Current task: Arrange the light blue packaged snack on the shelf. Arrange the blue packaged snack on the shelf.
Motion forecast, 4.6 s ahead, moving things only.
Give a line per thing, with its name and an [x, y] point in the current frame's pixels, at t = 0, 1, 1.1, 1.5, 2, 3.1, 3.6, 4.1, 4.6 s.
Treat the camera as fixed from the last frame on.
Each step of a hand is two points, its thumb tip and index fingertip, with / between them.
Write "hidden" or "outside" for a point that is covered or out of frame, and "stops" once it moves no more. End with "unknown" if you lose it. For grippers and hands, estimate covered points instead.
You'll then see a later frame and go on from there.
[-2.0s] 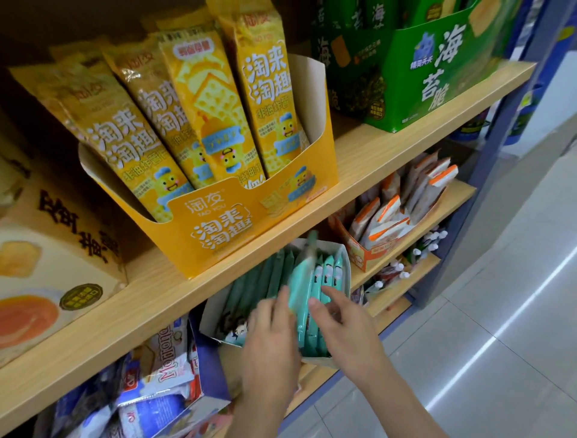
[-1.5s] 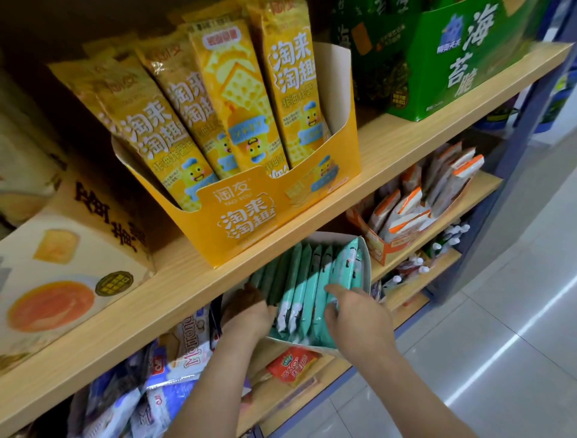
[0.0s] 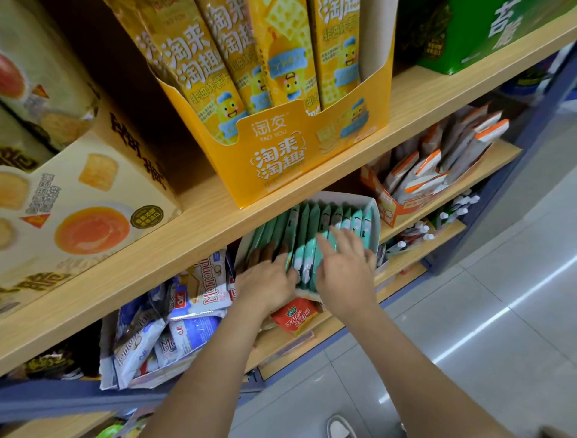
white display box of light blue snacks: [308, 246] [327, 231] [324, 230] [323, 227] [318, 232] stops
blue wafer display box: [167, 325] [167, 325] [167, 325] [167, 325] [174, 326] [160, 349] [120, 371] stops
blue and white wafer packet: [198, 287] [198, 287] [198, 287] [198, 287] [198, 287] [214, 297] [175, 335] [200, 359] [243, 345]
blue and white wafer packet: [137, 350] [137, 350] [137, 350] [137, 350] [137, 350] [137, 350] [137, 350] [137, 350] [168, 346]
left hand: [295, 264]/[287, 251] [308, 279]/[307, 270] [302, 274]/[303, 266] [273, 289]/[276, 274] [176, 370]/[180, 349] [207, 301]/[190, 311] [170, 351]/[171, 337] [189, 372]/[184, 340] [165, 371]/[146, 332]
right hand: [321, 262]/[320, 229] [363, 237]/[389, 208] [360, 232]/[377, 210] [357, 245]/[371, 211] [226, 352]/[213, 310] [243, 355]/[228, 311] [222, 329]/[216, 312] [192, 359]/[190, 335] [242, 340]/[257, 281]

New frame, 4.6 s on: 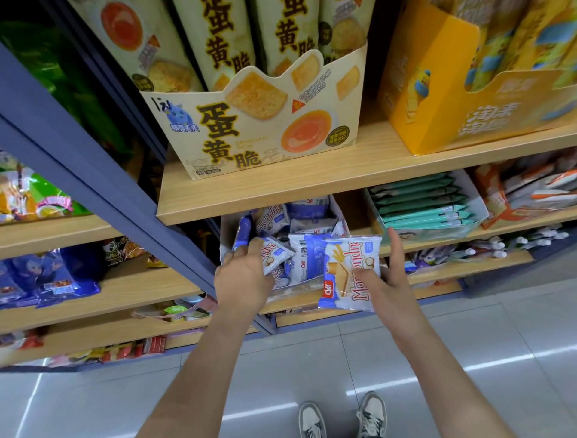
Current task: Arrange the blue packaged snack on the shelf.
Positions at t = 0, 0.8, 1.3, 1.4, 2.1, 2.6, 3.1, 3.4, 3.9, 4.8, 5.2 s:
blue and white wafer packet: [350, 273] [359, 249] [351, 246] [352, 249] [396, 248] [306, 242] [311, 242] [316, 243] [316, 248] [302, 247] [305, 248]
blue and white wafer packet: [273, 255] [328, 273] [351, 292] [352, 291] [397, 283] [315, 257] [322, 248] [329, 245] [328, 241] [311, 250] [316, 248]
blue and white wafer packet: [308, 256] [308, 256] [308, 256] [308, 256] [310, 244] [252, 256] [268, 258] [271, 262] [277, 267] [243, 269] [267, 250]
left hand: [267, 272]/[257, 237] [314, 296]/[320, 270] [342, 268]/[324, 230] [346, 264]/[339, 243] [317, 249]/[291, 227] [267, 257]/[234, 228] [275, 262]/[275, 255] [279, 260]/[285, 250] [289, 267]/[304, 237] [253, 275]/[237, 244] [283, 255]/[263, 238]
right hand: [356, 267]/[382, 225] [371, 252]/[349, 260] [348, 284]/[373, 226] [347, 280]/[372, 228] [389, 292]/[410, 240] [312, 268]/[305, 229] [334, 263]/[297, 223] [336, 231]/[333, 214] [324, 226]/[332, 227] [317, 236]/[317, 235] [289, 237]/[298, 231]

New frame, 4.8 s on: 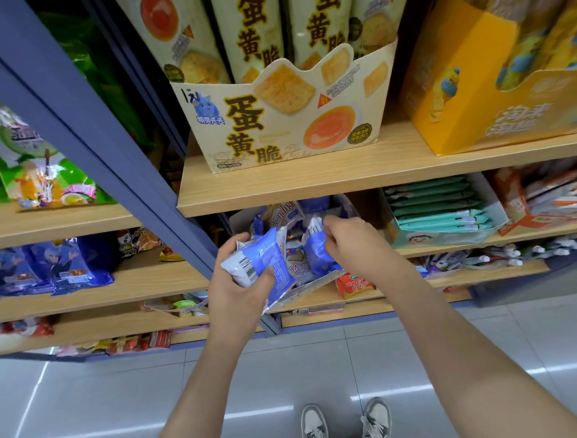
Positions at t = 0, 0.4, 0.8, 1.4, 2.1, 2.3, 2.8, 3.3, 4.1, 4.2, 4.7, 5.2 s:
blue wafer display box: [293, 251] [293, 251] [293, 251] [300, 245] [305, 250] [306, 247] stops
blue and white wafer packet: [326, 248] [331, 247] [335, 246] [340, 245] hidden hidden hidden hidden hidden hidden hidden hidden
blue and white wafer packet: [260, 264] [283, 247] [305, 258] [334, 234] [334, 234] [334, 234] [339, 215] [338, 226] [333, 217] [336, 216] [349, 217] [317, 243]
blue and white wafer packet: hidden hidden [289, 246] [280, 249] [314, 254] [313, 253] [310, 255] [338, 244] [339, 236] [341, 236] [357, 246] [330, 262]
left hand: [268, 270]/[254, 239] [298, 252]/[279, 235] [291, 270]/[294, 238] [279, 268]/[279, 238] [318, 270]/[316, 249] [318, 283]/[311, 245] [302, 264]/[305, 242] [329, 248]/[328, 228] [322, 284]/[312, 262] [318, 279]/[315, 257] [309, 251]/[312, 243] [291, 243]/[305, 246]
right hand: [333, 235]/[332, 234] [305, 235]/[313, 229] [309, 268]/[305, 218] [354, 244]/[380, 230] [363, 226]/[362, 234] [365, 215]/[368, 210] [348, 223]/[348, 209] [333, 257]/[336, 214] [339, 240]/[350, 209] [341, 240]/[351, 210] [363, 258]/[373, 223] [340, 262]/[319, 224]

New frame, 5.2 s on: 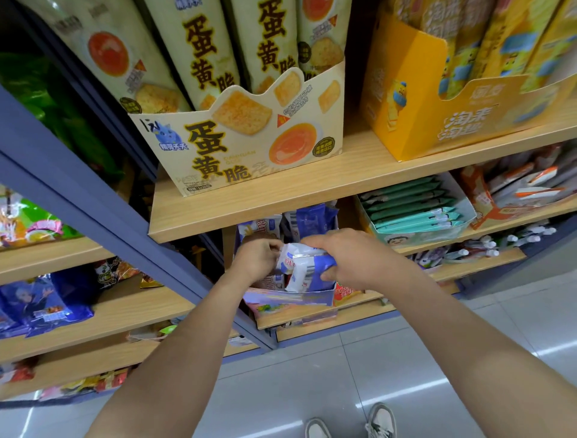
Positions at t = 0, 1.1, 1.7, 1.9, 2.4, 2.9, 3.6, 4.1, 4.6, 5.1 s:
blue and white wafer packet: [296, 256] [289, 252] [289, 260] [274, 276] [301, 273] [291, 277] [275, 265] [270, 286] [274, 288] [274, 288]
blue and white wafer packet: [260, 229] [260, 229] [260, 229] [260, 229] [260, 229] [260, 229] [260, 229] [271, 246] [320, 262] [326, 264]
left hand: [272, 257]/[287, 258] [259, 256]/[264, 241] [250, 272]/[253, 258] [249, 282]/[255, 263] [263, 273]/[268, 278] [286, 267]/[288, 249] [249, 256]/[245, 248] [271, 248]/[263, 251] [261, 272]/[271, 262] [277, 272]/[263, 255]
right hand: [320, 271]/[297, 236] [313, 280]/[312, 269] [306, 260]/[300, 241] [297, 269]/[287, 250] [331, 266]/[325, 249] [312, 260]/[301, 263] [301, 262]/[286, 245] [291, 281]/[276, 277] [325, 259]/[348, 221] [328, 263]/[343, 238]

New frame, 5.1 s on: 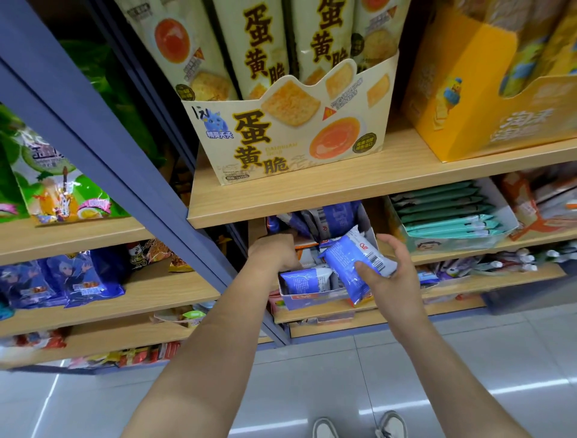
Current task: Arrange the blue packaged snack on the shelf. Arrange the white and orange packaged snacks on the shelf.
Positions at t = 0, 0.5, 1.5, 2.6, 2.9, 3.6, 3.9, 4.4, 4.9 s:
blue wafer display box: [320, 253] [320, 253] [320, 253] [317, 262] [308, 255] [311, 250] stops
blue and white wafer packet: [358, 262] [358, 267] [359, 248] [352, 245] [340, 239] [348, 234] [348, 234] [348, 234] hidden
white and orange snack packets: [307, 248] [307, 248] [298, 255] [295, 244] [297, 254] [363, 310] [425, 334] outside outside
left hand: [302, 268]/[288, 249] [304, 268]/[297, 253] [286, 264]/[290, 258] [300, 250]/[287, 234] [299, 268]/[291, 242] [321, 333]/[360, 302] [396, 298]/[370, 234] outside outside
right hand: [357, 262]/[375, 237] [357, 266]/[364, 246] [317, 265]/[322, 229] [319, 286]/[340, 248] [321, 260]/[338, 229] [356, 289]/[344, 277] [393, 325]/[398, 275] outside outside

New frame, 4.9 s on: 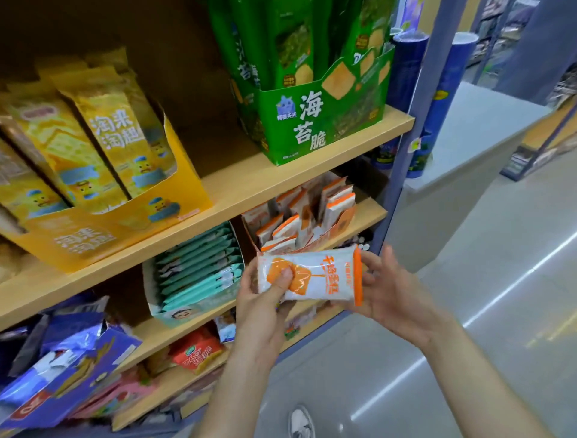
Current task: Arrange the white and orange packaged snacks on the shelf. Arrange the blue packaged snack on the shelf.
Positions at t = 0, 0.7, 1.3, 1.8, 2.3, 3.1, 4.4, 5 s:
blue wafer display box: [63, 366] [63, 366] [63, 366] [63, 366] [63, 366] [63, 366] [67, 353] [74, 361]
white and orange snack packets: [311, 275] [333, 192] [324, 199] [325, 201] [325, 201] [325, 201] hidden hidden
left hand: [294, 273]/[271, 255] [289, 243]/[294, 210] [319, 226]/[296, 208] [315, 234]/[292, 206] [290, 260]/[286, 212] [247, 235]/[251, 241] [72, 392]/[55, 367] outside/[74, 426]
right hand: [369, 248]/[336, 254] [334, 223]/[323, 206] [319, 219]/[307, 196] [339, 223]/[335, 188] [318, 248]/[301, 210] [297, 230]/[297, 227] [110, 369]/[102, 330] [89, 360]/[88, 306]

